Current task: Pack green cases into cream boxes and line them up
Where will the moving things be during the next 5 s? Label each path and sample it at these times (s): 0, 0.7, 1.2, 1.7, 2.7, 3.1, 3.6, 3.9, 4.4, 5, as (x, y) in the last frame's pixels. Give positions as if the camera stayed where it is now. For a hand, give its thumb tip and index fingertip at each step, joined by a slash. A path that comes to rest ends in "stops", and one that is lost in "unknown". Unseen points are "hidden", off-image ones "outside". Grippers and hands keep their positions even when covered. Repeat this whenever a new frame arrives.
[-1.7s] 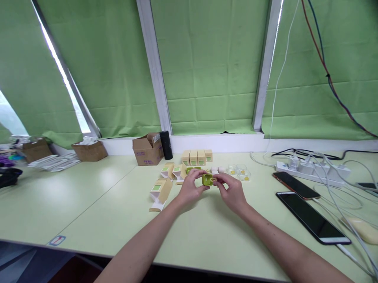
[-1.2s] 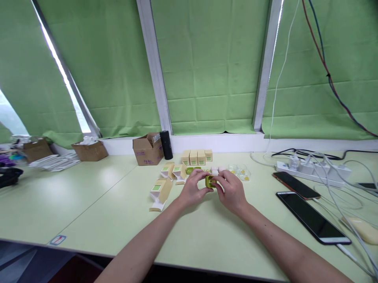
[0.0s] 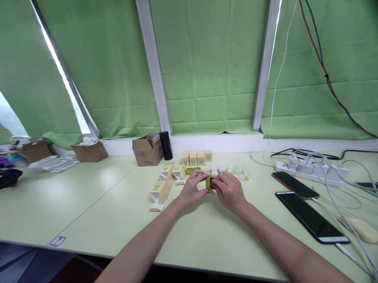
left hand: (213, 192)/(213, 178) (212, 191)/(212, 179) (212, 189)/(209, 172) (208, 179)/(207, 183) (206, 179)/(205, 183) (206, 179)/(205, 183) (196, 175)/(198, 176) (199, 178)/(200, 172) (208, 186)/(210, 174) (207, 185)/(209, 173)
right hand: (215, 182)/(212, 185) (215, 183)/(210, 182) (216, 186)/(209, 172) (217, 186)/(210, 175) (217, 185)/(210, 175) (217, 185)/(211, 176) (218, 184)/(212, 172) (217, 185)/(210, 173) (216, 185)/(207, 181) (215, 184)/(205, 180)

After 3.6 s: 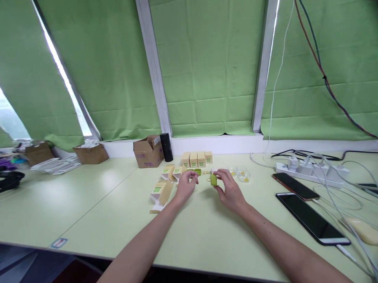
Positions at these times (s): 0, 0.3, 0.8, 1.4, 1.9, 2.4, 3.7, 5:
green case base: (214, 180) (213, 180) (210, 181) (209, 180) (209, 180) (211, 178) (200, 173) (197, 171)
left hand: (197, 176)/(198, 177) (200, 179)/(201, 174) (209, 187)/(210, 176) (208, 186)/(209, 175) (209, 186)/(209, 174) (206, 185)/(208, 171) (200, 179)/(199, 168) (198, 176)/(194, 167)
right hand: (218, 186)/(212, 174) (217, 187)/(211, 174) (216, 186)/(207, 182) (215, 186)/(206, 182) (216, 186)/(206, 183) (215, 182)/(212, 177) (235, 171)/(234, 170) (216, 176)/(215, 174)

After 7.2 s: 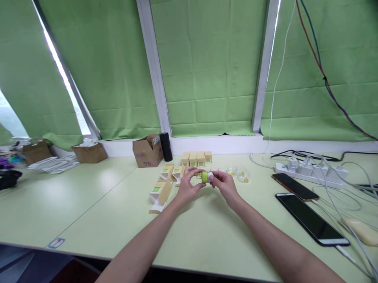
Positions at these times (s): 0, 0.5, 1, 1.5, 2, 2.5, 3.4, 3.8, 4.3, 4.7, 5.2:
green case base: (204, 177) (205, 178) (203, 173) (203, 179) (202, 176) (201, 175) (202, 177) (201, 177) (197, 174) stops
white cylindrical insert: (210, 177) (210, 177) (208, 173) (207, 179) (206, 178) (205, 177) (206, 178) (203, 173) (198, 171) (196, 170) (195, 169)
clear plastic case cover: (244, 177) (244, 177) (244, 177) (244, 177) (244, 177) (244, 177) (244, 177) (244, 177) (241, 177) (224, 182) (223, 183)
left hand: (205, 184)/(204, 172) (207, 185)/(204, 173) (207, 178)/(205, 170) (205, 177)/(207, 179) (207, 177)/(209, 171) (206, 175)/(206, 169) (207, 180)/(207, 170) (204, 176)/(203, 168) (200, 174)/(199, 166) (193, 170)/(196, 167) (193, 171)/(194, 165)
right hand: (208, 176)/(207, 175) (208, 175)/(208, 176) (209, 172)/(209, 179) (208, 183)/(204, 175) (210, 181)/(203, 173) (209, 180)/(202, 171) (209, 182)/(204, 169) (213, 180)/(210, 169) (247, 178)/(246, 176) (230, 187)/(224, 182) (228, 188)/(224, 178)

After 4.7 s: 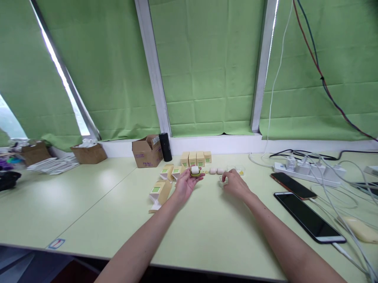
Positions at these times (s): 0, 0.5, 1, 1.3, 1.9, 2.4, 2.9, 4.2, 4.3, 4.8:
green case base: (195, 174) (195, 173) (195, 169) (196, 169) (200, 173) (202, 175) (203, 176) (207, 177) stops
small yellow loop: hidden hidden (191, 170) (191, 169) (195, 171) (197, 173) (198, 174) (204, 174) (207, 172) hidden
white cylindrical insert: (195, 170) (194, 169) (200, 170) (201, 170) (205, 175) (207, 177) (207, 179) hidden hidden hidden
clear plastic case cover: (223, 182) (222, 183) (220, 180) (218, 175) (210, 180) stops
left hand: (192, 170)/(195, 166) (192, 170)/(193, 165) (198, 176)/(193, 164) (198, 177)/(192, 164) (202, 180)/(196, 168) (203, 181)/(197, 168) (205, 183)/(200, 170) (205, 181)/(200, 168) (205, 180)/(200, 169) (208, 180)/(204, 174)
right hand: (229, 187)/(223, 181) (227, 188)/(224, 178) (220, 181)/(221, 173) (219, 180)/(220, 170) (211, 182)/(210, 172) (211, 179)/(209, 173) (211, 179)/(209, 173) (212, 178)/(210, 172) (212, 178)/(212, 171) (207, 180)/(209, 173)

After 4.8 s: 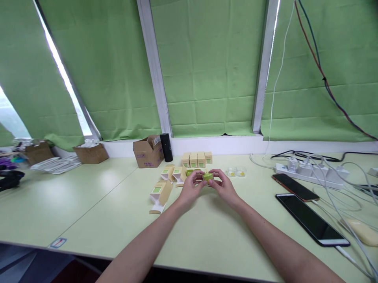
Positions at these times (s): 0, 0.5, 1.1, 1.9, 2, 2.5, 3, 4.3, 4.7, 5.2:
green case base: (207, 177) (206, 176) (211, 172) (209, 183) (209, 183) (209, 185) (210, 185) stops
clear plastic case cover: (209, 182) (210, 176) (216, 171) (210, 188) (209, 188) (209, 190) (210, 192) stops
cream box with green label: (161, 195) (161, 195) (161, 195) (161, 195) (161, 195) (167, 194) (191, 164) (209, 171) (202, 174) (201, 176)
left hand: (209, 181)/(205, 175) (204, 175)/(201, 170) (201, 177)/(201, 176) (175, 177)/(169, 171) (173, 182)/(166, 173) (163, 193)/(163, 179) (185, 175)/(184, 162) (205, 178)/(201, 166) (200, 179)/(196, 168) (196, 179)/(197, 172)
right hand: (208, 180)/(210, 173) (213, 174)/(211, 171) (217, 172)/(216, 168) (208, 189)/(209, 175) (208, 191)/(209, 175) (210, 191)/(209, 176) (209, 184)/(211, 173) (210, 176)/(211, 169) (212, 180)/(212, 166) (214, 180)/(213, 168)

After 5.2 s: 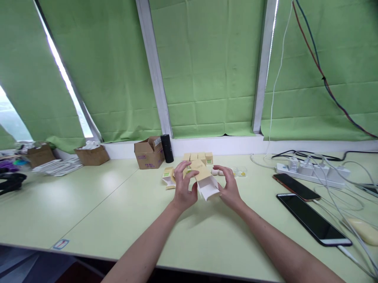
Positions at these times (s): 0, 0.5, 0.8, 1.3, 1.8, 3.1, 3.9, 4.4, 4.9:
cream box with green label: (202, 177) (197, 166) (202, 171) (206, 173) stops
left hand: (197, 180)/(197, 173) (197, 172)/(187, 162) (198, 171)/(192, 167) (202, 178)/(198, 166) (204, 179)/(201, 171) (206, 181)/(202, 169) (202, 178)/(199, 170) stops

